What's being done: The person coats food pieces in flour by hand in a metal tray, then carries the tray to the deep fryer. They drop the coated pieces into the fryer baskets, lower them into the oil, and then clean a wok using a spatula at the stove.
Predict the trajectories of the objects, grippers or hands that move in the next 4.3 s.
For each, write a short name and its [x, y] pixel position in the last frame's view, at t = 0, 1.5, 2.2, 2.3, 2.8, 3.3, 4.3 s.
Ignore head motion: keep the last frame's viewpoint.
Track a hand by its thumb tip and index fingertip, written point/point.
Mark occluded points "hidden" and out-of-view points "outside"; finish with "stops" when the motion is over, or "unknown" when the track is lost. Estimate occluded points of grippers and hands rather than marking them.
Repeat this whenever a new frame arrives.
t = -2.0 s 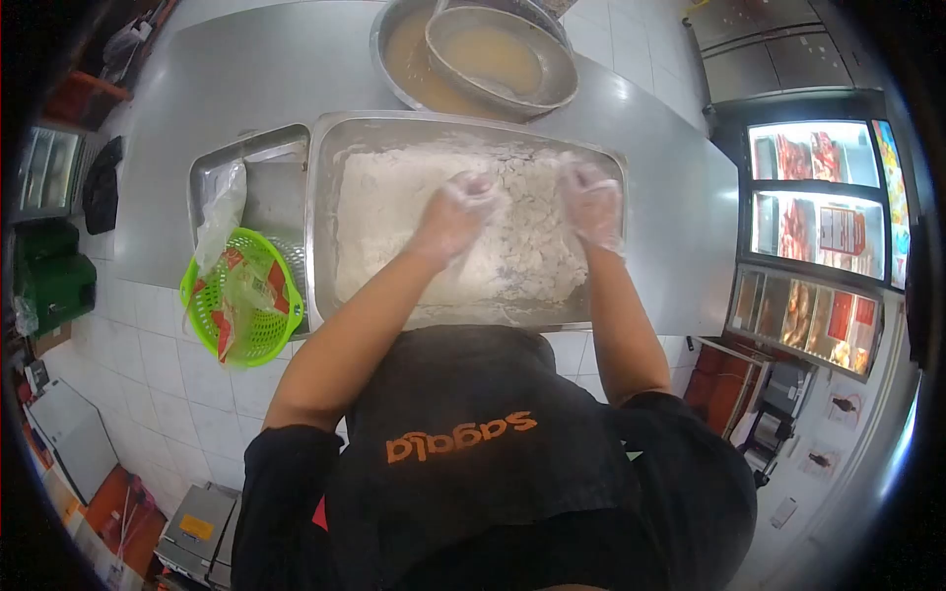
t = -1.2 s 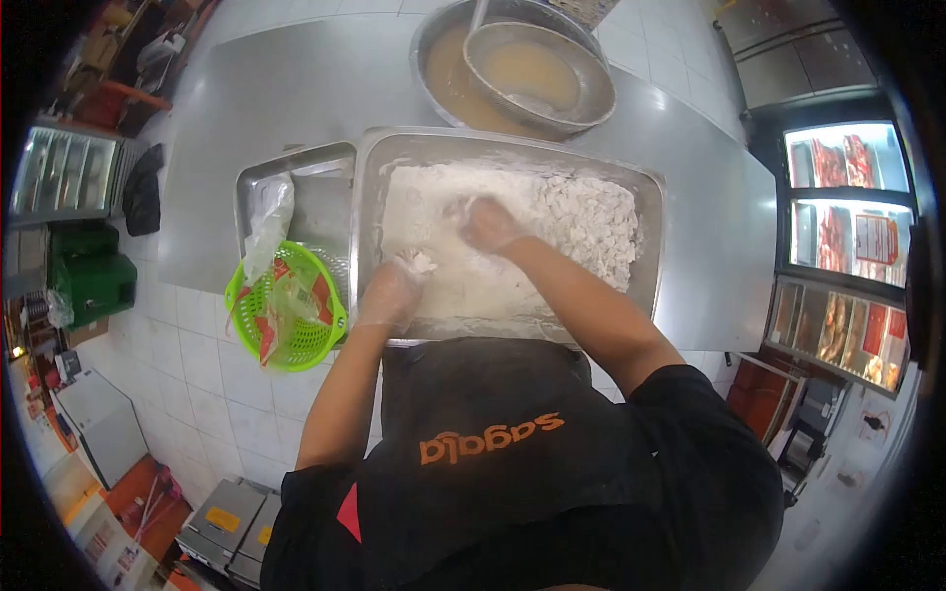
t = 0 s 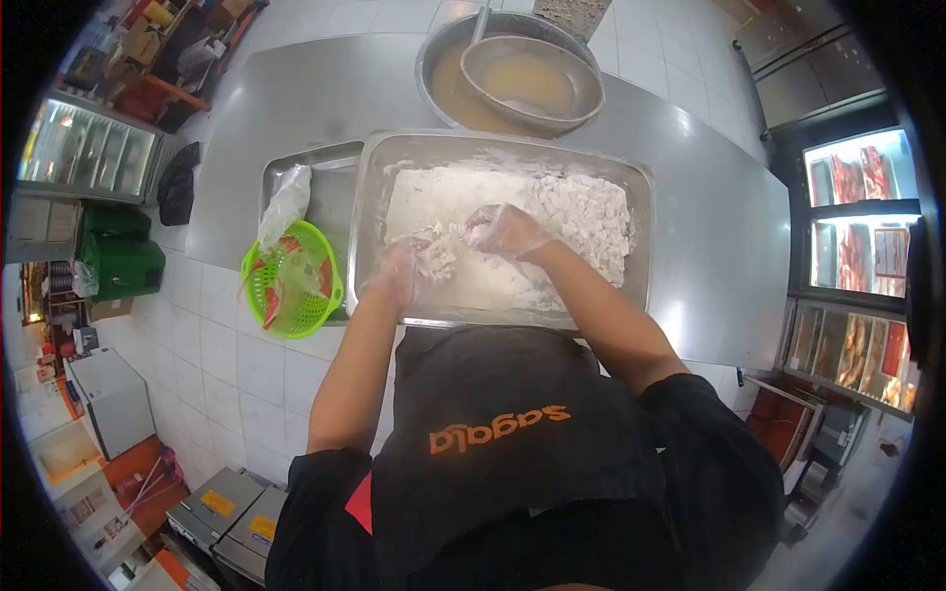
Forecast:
small clump of flour-coated food pieces: [438, 254] [413, 252] [414, 249] [411, 246] [411, 245] [420, 236] [415, 246]
left hand: [421, 238]/[444, 240] [407, 244]/[406, 241] [397, 219]/[414, 223] [396, 217]/[415, 221] [390, 214]/[412, 215] [398, 213]/[408, 215] [419, 256]/[418, 247]
right hand: [477, 249]/[469, 230] [500, 214]/[497, 199] [468, 219]/[466, 211] [459, 228]/[457, 220] [435, 240]/[433, 230] [450, 231]/[448, 226] [441, 232]/[430, 229]

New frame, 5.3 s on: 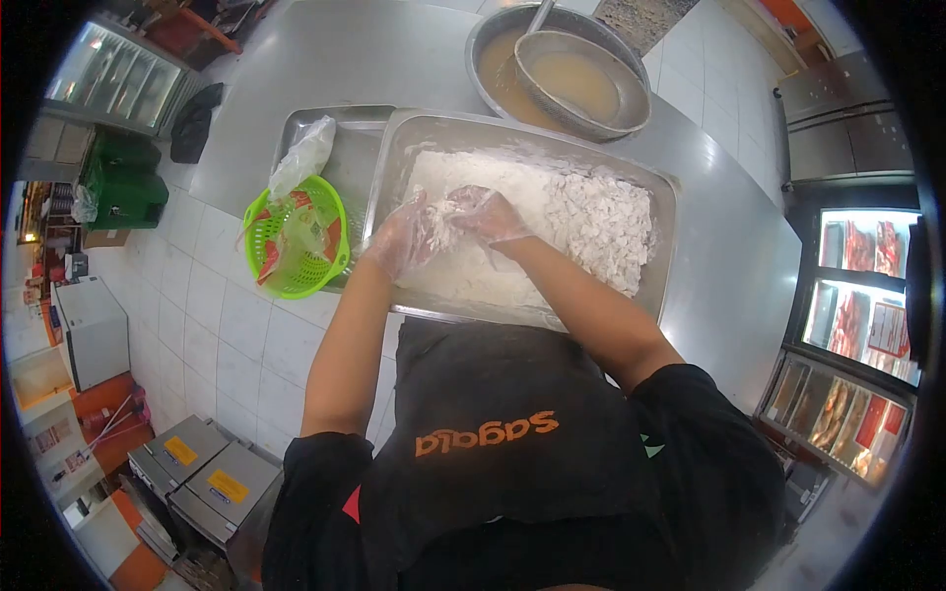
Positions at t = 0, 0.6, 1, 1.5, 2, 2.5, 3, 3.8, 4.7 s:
small clump of flour-coated food pieces: [440, 226] [457, 233] [466, 237] [470, 238] [473, 239] [478, 240] hidden hidden hidden
left hand: [426, 192]/[445, 208] [445, 281]/[446, 261] [437, 249]/[431, 246] [458, 211]/[452, 205] [455, 239]/[445, 235] [471, 254]/[479, 241] [463, 266]/[461, 244] [433, 223]/[429, 202] [446, 256]/[436, 256]
right hand: [453, 221]/[450, 203] [466, 252]/[460, 224] [492, 252]/[491, 226] [523, 235]/[520, 230] [527, 289]/[518, 280] [486, 249]/[490, 235] [555, 229]/[556, 225] [462, 232]/[465, 231] [479, 236]/[476, 236]

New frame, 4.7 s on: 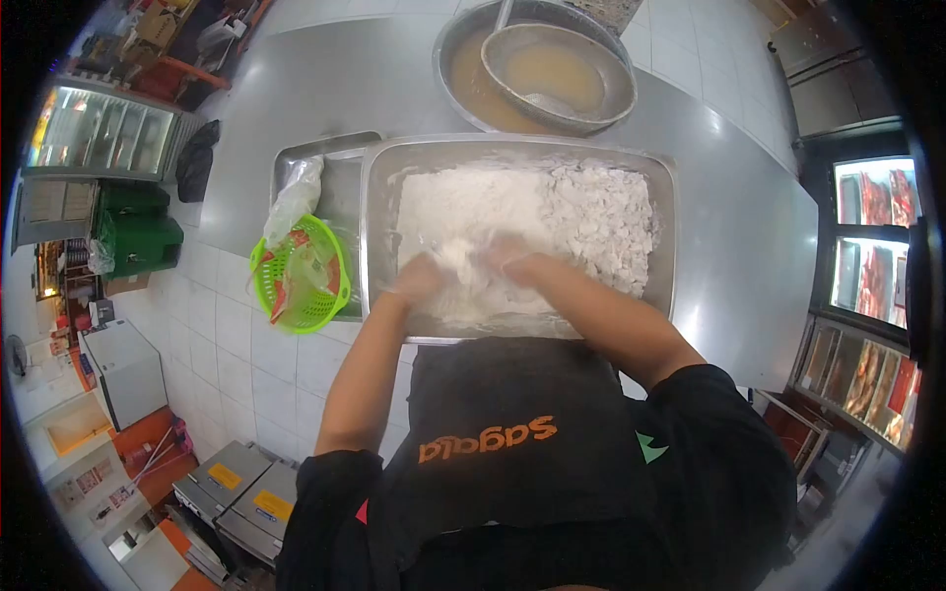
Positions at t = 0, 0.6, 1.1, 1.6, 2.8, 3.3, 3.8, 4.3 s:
rectangular metal tray of flour: [519, 239] [519, 239] [519, 239] [516, 241] [258, 489] [231, 533] [248, 564] [246, 562]
left hand: [446, 273]/[438, 273] [443, 239]/[444, 232] [459, 199]/[483, 209] [416, 264]/[397, 237] [264, 542]/[258, 536] [276, 580]/[278, 578] outside [276, 589]/[280, 590]
right hand: [473, 251]/[472, 250] [611, 226]/[607, 227] [469, 200]/[445, 218] [626, 232]/[626, 210] [260, 459]/[255, 442] [184, 471]/[178, 461] [205, 533]/[202, 523] [210, 538]/[210, 529]

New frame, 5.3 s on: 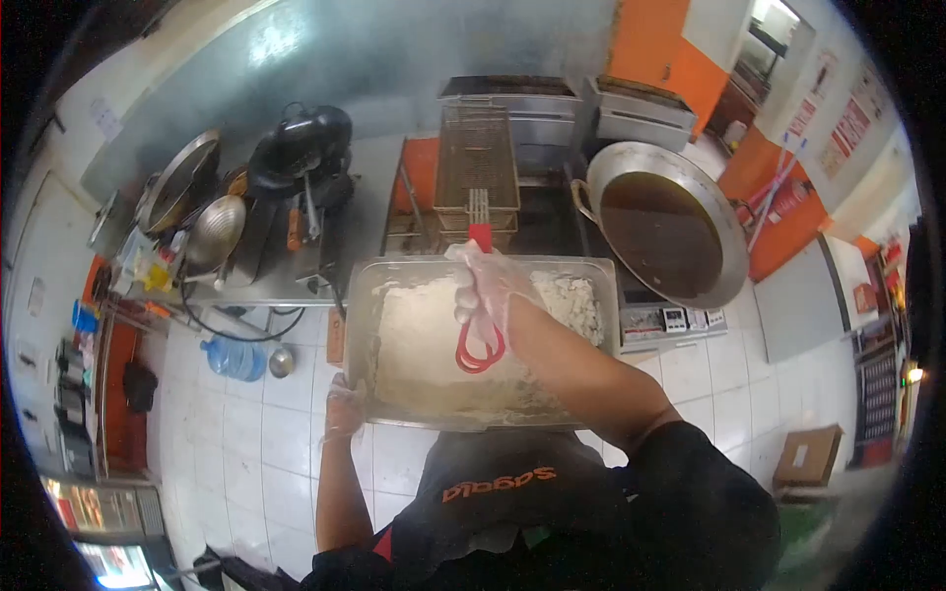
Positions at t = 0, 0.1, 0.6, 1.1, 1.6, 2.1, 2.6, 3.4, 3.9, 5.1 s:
rectangular metal tray of flour: [482, 344] [479, 346] [464, 357] [464, 367] [465, 369] [459, 371] [449, 374] [450, 358] [447, 360] [437, 366]
wire fryer basket with red handle: [477, 160] [478, 156] [513, 140] [541, 160] [544, 184] [543, 202] [556, 231] [560, 226] [569, 262] [549, 225]
left hand: [365, 382]/[355, 383] [360, 383]/[352, 382] [348, 385]/[340, 383] [342, 396]/[337, 391] [342, 397]/[337, 393] [341, 404]/[336, 401] [323, 380]/[318, 374] [332, 324]/[326, 315] [335, 323]/[335, 309] [322, 337]/[317, 334]
right hand: [463, 248]/[461, 258] [461, 239]/[457, 249] [506, 295]/[500, 301] [537, 294]/[532, 300] [543, 292]/[531, 304] [569, 320]/[548, 334] [645, 374]/[620, 381] [617, 368]/[624, 383] [665, 380]/[665, 401] [588, 298]/[582, 312]

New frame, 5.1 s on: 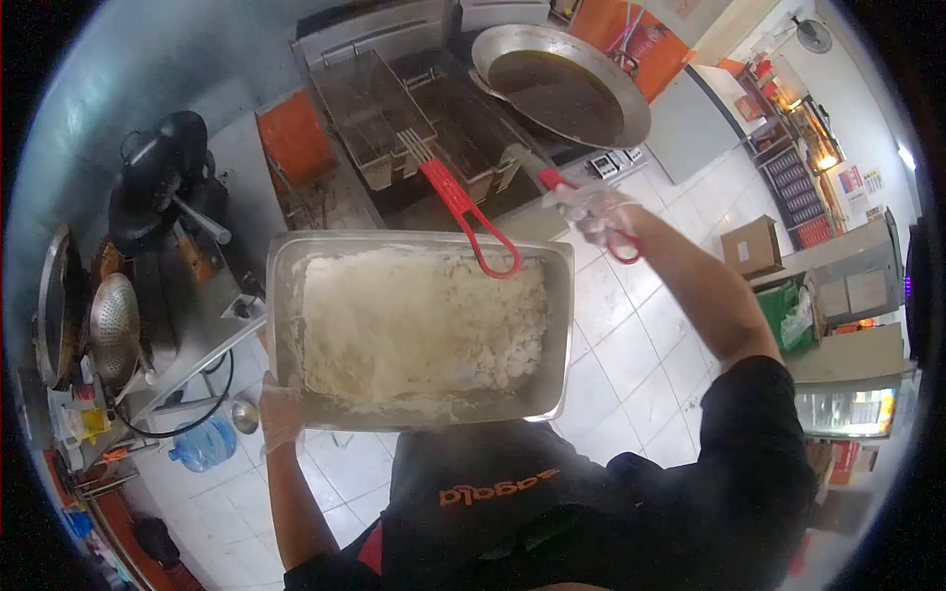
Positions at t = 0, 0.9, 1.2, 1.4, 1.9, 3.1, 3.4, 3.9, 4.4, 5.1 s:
rectangular metal tray of flour: [421, 329] [422, 321] [425, 322] [429, 320] [444, 302] [437, 284] [432, 280] [429, 280] [435, 286] [432, 294]
wire fryer basket with red handle: [466, 133] [435, 131] [446, 132] stops
handful of flour-coated food pieces: hidden hidden hidden hidden [518, 241] [512, 189] [434, 89] [357, 131] stops
left hand: [293, 378]/[283, 377] [305, 392]/[299, 390] [309, 394]/[303, 388] [319, 392]/[315, 396] [339, 390]/[327, 389] [347, 388]/[338, 397] [344, 390]/[329, 395] [342, 389]/[334, 399] [345, 390]/[341, 394] [344, 389]/[331, 386]
right hand: [561, 191]/[558, 207] [519, 190]/[537, 181] [548, 194]/[549, 201] [568, 245]/[560, 236] [535, 271]/[535, 254] [521, 198]/[506, 172] [446, 100]/[420, 88] [408, 90]/[403, 94] [482, 265]/[476, 233] [520, 274]/[497, 263]

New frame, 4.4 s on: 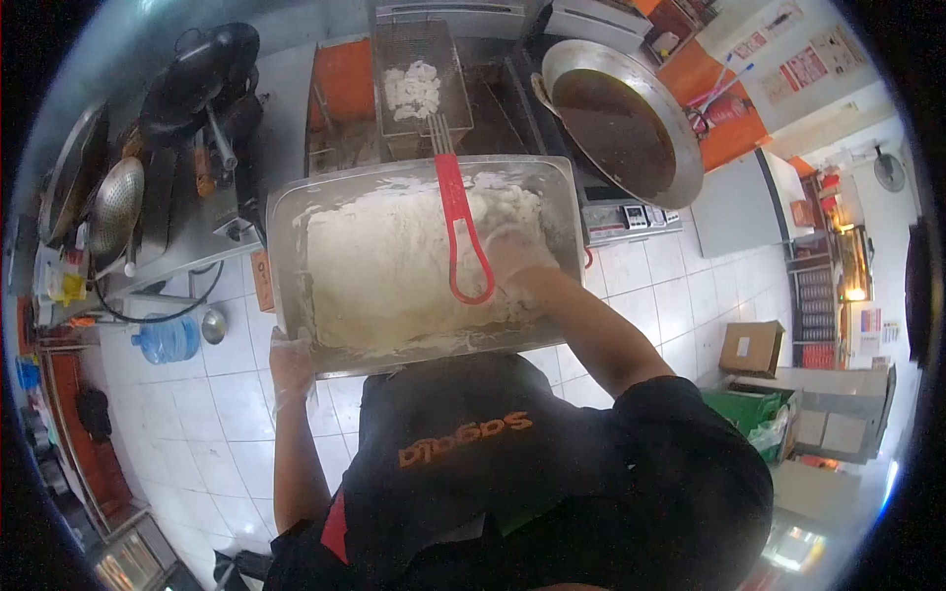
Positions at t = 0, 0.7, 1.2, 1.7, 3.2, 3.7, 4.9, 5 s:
handful of flour-coated food pieces: hidden [525, 272] [531, 223] [545, 209] [414, 109] stops
right hand: [482, 259]/[488, 226] [516, 282]/[498, 263] [519, 232]/[517, 216] [535, 208]/[537, 194] [474, 224]/[481, 204] [478, 274]/[480, 259] [452, 60]/[449, 66] [472, 87]/[471, 93]

